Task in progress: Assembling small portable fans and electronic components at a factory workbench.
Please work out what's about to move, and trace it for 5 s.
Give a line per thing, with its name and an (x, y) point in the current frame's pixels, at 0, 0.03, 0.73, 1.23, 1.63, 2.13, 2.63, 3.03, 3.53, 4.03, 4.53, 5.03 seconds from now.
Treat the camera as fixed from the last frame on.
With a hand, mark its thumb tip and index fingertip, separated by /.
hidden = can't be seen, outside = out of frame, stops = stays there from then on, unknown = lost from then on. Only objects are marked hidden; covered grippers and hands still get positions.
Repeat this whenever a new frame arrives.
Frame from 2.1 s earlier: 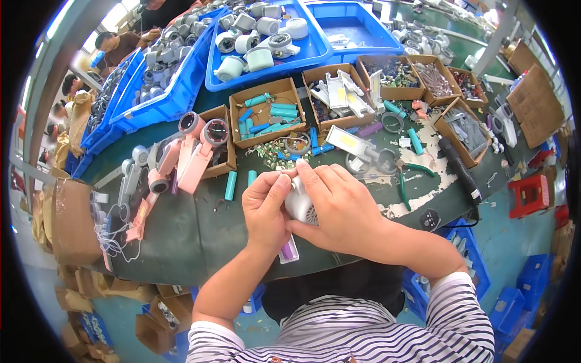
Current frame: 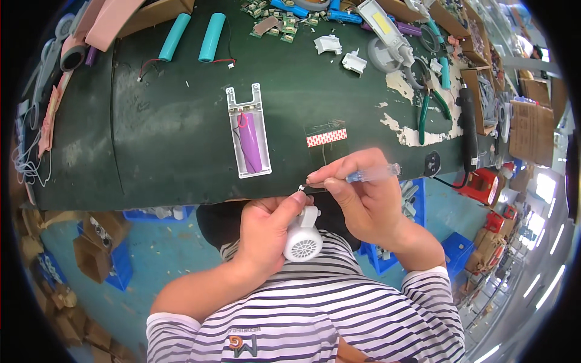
white round fan head: (302, 239) (302, 239) (303, 239) (304, 240) (304, 240) (306, 247) (338, 202) (330, 140) (308, 115) (312, 106) hidden hidden
small clear-handled screwdriver: (360, 176) (359, 176) (355, 177) (350, 188) (337, 212) (396, 100) (391, 88) stops
left hand: (299, 193)/(306, 195) (299, 193)/(306, 196) (300, 194)/(308, 194) (301, 195)/(310, 195) (299, 193)/(311, 195) (307, 204)/(311, 210) (344, 179)/(343, 168) (288, 158)/(253, 117) (226, 117)/(231, 90) (226, 112)/(234, 104) (249, 150)/(237, 74) (271, 148)/(244, 89)
right hand: (327, 179)/(328, 173) (326, 180)/(327, 174) (321, 182)/(328, 174) (318, 190)/(322, 182) (319, 209)/(311, 198) (392, 128)/(393, 107) (350, 186)/(338, 158) (353, 120)/(340, 117) (302, 69)/(285, 62) (301, 64)/(292, 54) (276, 118)/(273, 109) (270, 123)/(268, 106)

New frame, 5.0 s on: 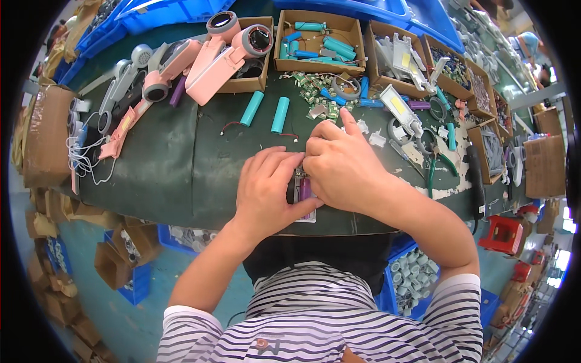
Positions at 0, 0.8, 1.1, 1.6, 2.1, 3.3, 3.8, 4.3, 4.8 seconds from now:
white round fan head: hidden (343, 156) (336, 157) (344, 180) (337, 195) (345, 197) stops
small green circuit board: (300, 173) (302, 173) (298, 176) (294, 173) (297, 168) (312, 178) (311, 181) (306, 179) (304, 179)
left hand: (316, 199)/(302, 156) (303, 178)/(294, 158) (301, 186)/(298, 168) (291, 176)/(290, 170) (292, 173)/(294, 163) (305, 182)/(307, 171) (301, 185)/(305, 177) (298, 183)/(301, 175) (297, 184)/(299, 176)
right hand: (317, 182)/(316, 169) (362, 130)/(366, 123) (326, 129)/(343, 121) (330, 151)/(326, 143) (317, 165)/(317, 162) (329, 173)/(326, 170) (327, 176)/(326, 169) (326, 176)/(327, 174) (325, 178)/(329, 177)

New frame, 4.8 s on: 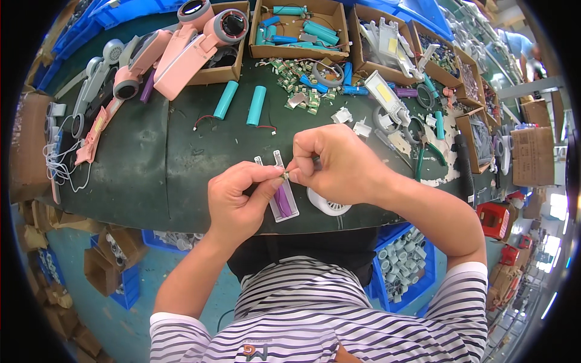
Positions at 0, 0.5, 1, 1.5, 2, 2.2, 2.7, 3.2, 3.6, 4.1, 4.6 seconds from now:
white round fan head: (328, 197) (328, 197) (333, 188) (333, 188) (336, 189) (336, 188) (334, 183) (344, 167) (345, 159) (344, 155) (346, 152)
small green circuit board: (284, 175) (293, 174) (283, 175) (278, 173) (274, 173) (276, 173) (275, 173) (272, 171) (271, 172) (267, 171) (266, 169)
left hand: (277, 181)/(278, 172) (284, 179)/(286, 169) (288, 183)/(282, 159) (279, 178)/(275, 166) (277, 178)/(273, 164) (277, 179)/(273, 166) (277, 179)/(272, 165) (276, 176)/(270, 163) (275, 175)/(270, 163) (271, 175)/(265, 161) (274, 182)/(255, 149)
right hand: (306, 173)/(311, 172) (313, 180)/(312, 166) (321, 199)/(316, 156) (319, 213)/(330, 155) (320, 213)/(334, 164) (319, 212)/(334, 164) (318, 208)/(333, 160) (342, 155)/(324, 147) (352, 122)/(328, 156) (344, 119)/(321, 154) (344, 112)/(320, 151)

